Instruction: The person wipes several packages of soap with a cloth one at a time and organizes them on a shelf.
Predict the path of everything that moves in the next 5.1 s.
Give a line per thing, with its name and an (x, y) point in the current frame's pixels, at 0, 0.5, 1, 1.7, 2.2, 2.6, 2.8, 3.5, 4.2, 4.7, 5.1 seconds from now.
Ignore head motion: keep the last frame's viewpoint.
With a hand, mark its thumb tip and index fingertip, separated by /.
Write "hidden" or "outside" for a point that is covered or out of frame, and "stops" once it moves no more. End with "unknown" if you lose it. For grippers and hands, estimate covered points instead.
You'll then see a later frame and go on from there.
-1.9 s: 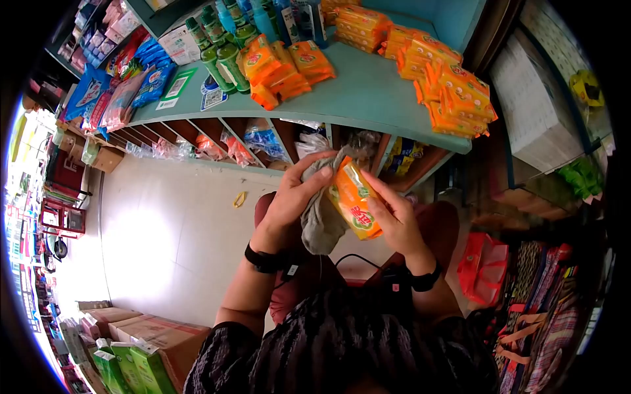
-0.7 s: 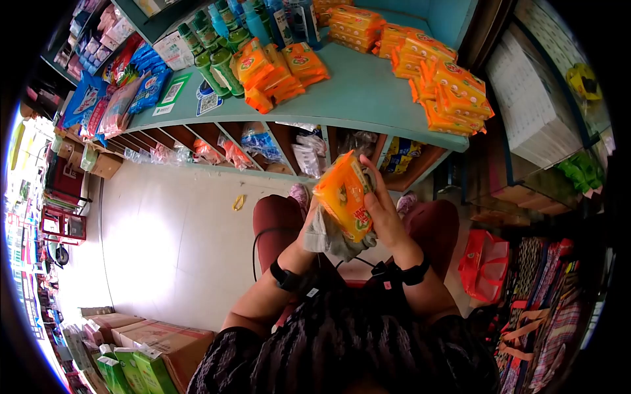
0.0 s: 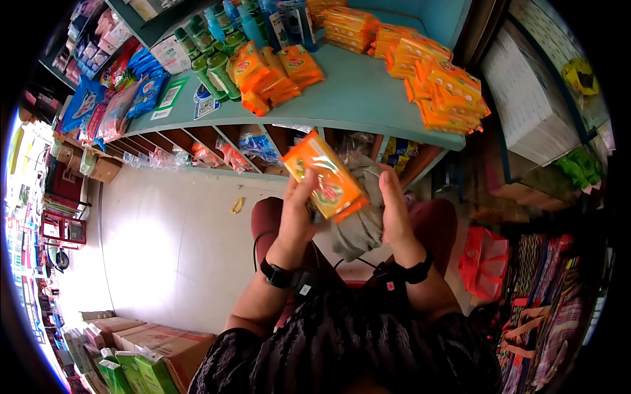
grey cloth: (359, 212) (343, 175) (373, 179) (366, 224) (364, 222) (339, 233) (346, 228) (298, 205) (297, 210) (297, 209) (294, 200)
orange soap package: (324, 177) (306, 164) (342, 195) (338, 196) (334, 200) (328, 180) (345, 177) (441, 50) (451, 57) stops
orange soap package: (299, 64) (299, 64) (299, 64) (299, 64) (299, 64) (299, 64) (299, 64) (299, 64) (299, 64) (309, 60) (343, 122)
left hand: (306, 169)/(320, 161) (321, 173)/(330, 153) (335, 191)/(338, 169) (318, 173)/(337, 160) (309, 178)/(340, 171) (316, 173)/(327, 160) (328, 179)/(331, 164) (269, 184)/(289, 179) (269, 189)/(287, 183) (269, 187)/(288, 184) (272, 186)/(283, 175)
right hand: (381, 173)/(371, 164) (338, 189)/(359, 153) (376, 164)/(370, 139) (373, 175)/(353, 167) (343, 189)/(352, 161) (325, 221)/(340, 158) (346, 207)/(357, 152) (447, 57)/(453, 43) (303, 54)/(326, 56) (309, 56)/(324, 59) (356, 129)/(343, 114)

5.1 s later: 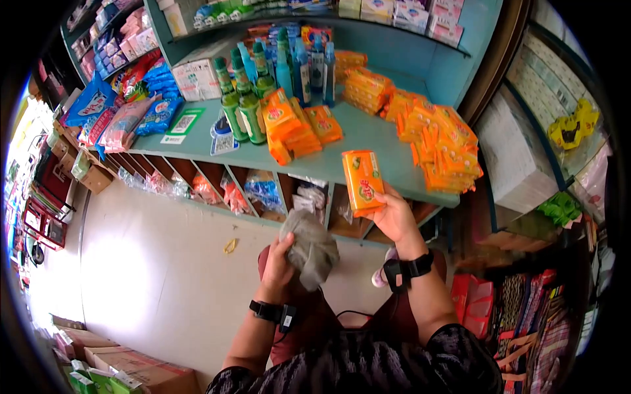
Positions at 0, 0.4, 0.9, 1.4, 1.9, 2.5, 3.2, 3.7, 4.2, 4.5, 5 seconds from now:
grey cloth: (311, 248) (343, 219) (366, 227) (363, 221) (353, 262) (346, 289) (362, 293) (380, 247) (390, 246) (374, 268) (386, 250)
orange soap package: (364, 182) (365, 215) (380, 229) (376, 250) (382, 262) (368, 267) (352, 266) (358, 242) (361, 253) (340, 237) (345, 227)
left hand: (292, 234)/(301, 224) (349, 234)/(332, 203) (369, 248)/(366, 220) (360, 232)/(357, 207) (365, 252)/(359, 227) (347, 238)/(359, 243) (341, 231)/(344, 223) (354, 236)/(356, 224) (361, 235)/(365, 222) (327, 217)/(347, 212) (329, 214)/(349, 205)
right hand: (377, 190)/(365, 175) (371, 228)/(378, 195) (392, 239)/(384, 213) (393, 244)/(378, 227) (400, 255)/(380, 245) (387, 259)/(379, 250) (373, 249)/(368, 240) (386, 237)/(388, 228) (379, 244)/(382, 218) (368, 257)/(375, 226) (366, 253)/(384, 224)

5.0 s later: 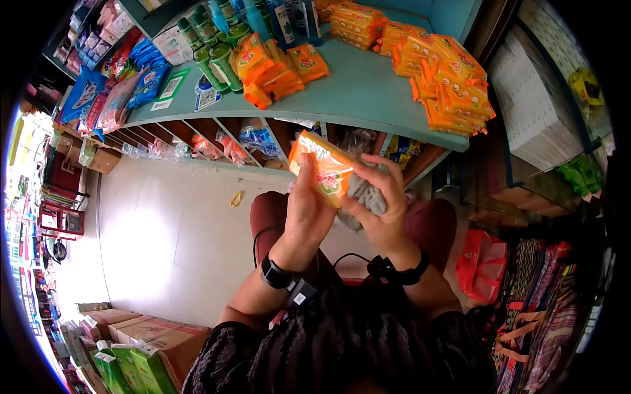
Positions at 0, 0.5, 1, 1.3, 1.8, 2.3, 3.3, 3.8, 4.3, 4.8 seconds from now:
grey cloth: (365, 197) (372, 190) (364, 227) (341, 236) (342, 226) (320, 206) (299, 204) (293, 179) (313, 184) (306, 202)
orange soap package: (322, 169) (338, 187) (338, 202) (329, 182) (352, 171) (402, 95) stops
orange soap package: (308, 63) (308, 63) (308, 63) (308, 63) (308, 63) (308, 63) (316, 67) (331, 122) (344, 157) (357, 194)
left hand: (299, 156)/(326, 145) (308, 161)/(339, 159) (312, 171)/(348, 167) (301, 164)/(334, 161) (316, 169)/(333, 161) (306, 179)/(315, 169) (282, 180)/(294, 167) (284, 174)/(271, 153) (313, 163)/(287, 133) (292, 162)/(306, 147)
right hand: (343, 200)/(360, 164) (366, 174)/(364, 161) (352, 190)/(366, 155) (332, 223)/(344, 174) (368, 170)/(364, 144) (404, 103)/(406, 88) (313, 97)/(314, 74) (338, 130)/(337, 115) (354, 183)/(350, 159) (365, 210)/(357, 181)

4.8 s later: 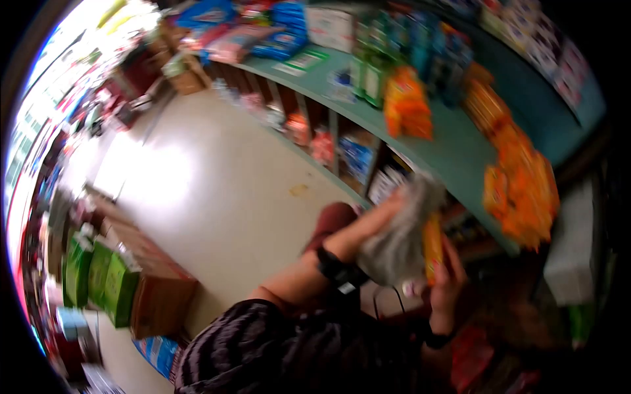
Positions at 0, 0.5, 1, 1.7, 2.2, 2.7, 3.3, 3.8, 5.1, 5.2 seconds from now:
grey cloth: (402, 234) (396, 237) (396, 237) (410, 276) (427, 254) (444, 233) (446, 255) (434, 228) (432, 246) (432, 253)
orange soap package: (433, 248) (425, 262) (429, 261) (415, 235) (407, 230) (415, 234) (418, 239) (414, 217) (421, 209) (423, 210)
left hand: (414, 198)/(425, 191) (411, 210)/(421, 217) (408, 217)/(420, 218) (418, 217)/(425, 213) (403, 209)/(420, 215) (416, 216)/(427, 209) (417, 223)/(419, 217) (424, 226)/(430, 213) (412, 202)/(416, 188) (415, 204)/(417, 191)
right hand: (438, 264)/(442, 239) (433, 285)/(438, 243) (435, 284)/(439, 246) (444, 255)/(445, 234) (447, 253)/(443, 260) (430, 254)/(431, 245) (474, 239)/(469, 232) (422, 249)/(443, 222) (435, 243)/(450, 227) (440, 241)/(451, 226)

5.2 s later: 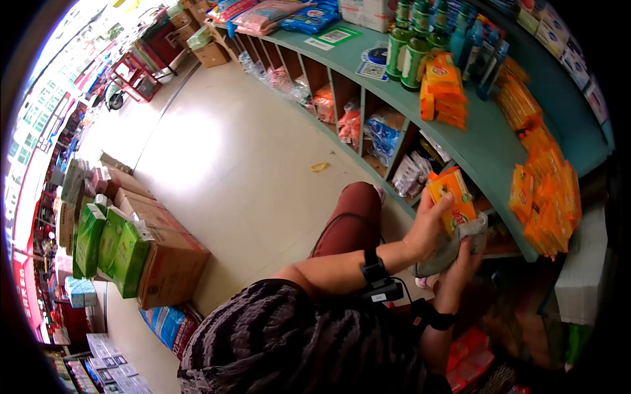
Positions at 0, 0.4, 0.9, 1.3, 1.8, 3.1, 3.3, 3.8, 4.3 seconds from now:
grey cloth: (456, 246) (453, 255) (471, 235) (461, 251) (464, 254) (429, 268) (430, 268) (445, 243) (439, 240)
orange soap package: (453, 200) (444, 215) (441, 234) (436, 236) (437, 233) (457, 223) (457, 217) (516, 193) (525, 188)
left hand: (447, 193)/(448, 180) (441, 195)/(454, 197) (449, 212)/(464, 215) (444, 220)/(456, 221) (441, 215)/(459, 219) (447, 213)/(459, 214) (452, 217)/(458, 209) (447, 217)/(453, 208) (441, 212)/(448, 205)
right hand: (465, 235)/(477, 221) (471, 244)/(481, 227) (449, 257)/(477, 230) (460, 256)/(475, 239) (484, 245)/(495, 232) (474, 241)/(494, 218) (449, 244)/(484, 217) (516, 209)/(529, 199) (523, 196)/(534, 190)

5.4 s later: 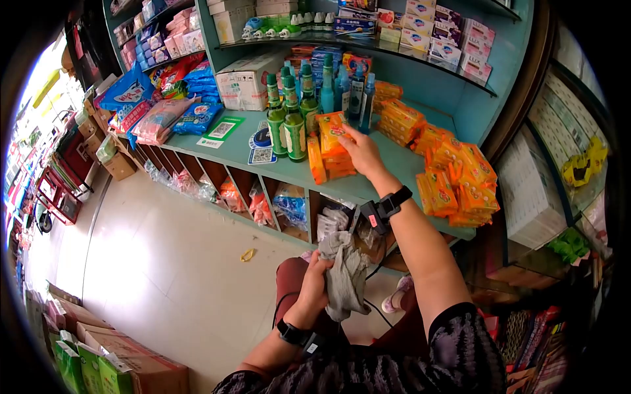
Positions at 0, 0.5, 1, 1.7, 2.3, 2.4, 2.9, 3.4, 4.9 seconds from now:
grey cloth: (345, 276) (346, 257) (378, 269) (392, 295) (395, 267) (408, 256) (392, 247) (421, 238) (408, 268)
orange soap package: (333, 133) (377, 210) (398, 242) (375, 264) (361, 259) (359, 259) (372, 271) (374, 275) (382, 274)
left hand: (333, 262)/(334, 246) (334, 255)/(332, 236) (378, 259)/(371, 243) (379, 256)/(377, 244) (360, 250)/(364, 237) (357, 249)/(355, 232) (364, 250)/(379, 240) (385, 270)/(386, 254) (382, 254)/(391, 249)
right hand: (339, 137)/(345, 126) (403, 221)/(391, 201) (411, 253)/(410, 229) (395, 272)/(395, 250) (409, 264)/(402, 254) (430, 256)/(422, 245) (385, 262)/(399, 244) (433, 246)/(426, 233) (402, 259)/(403, 237)

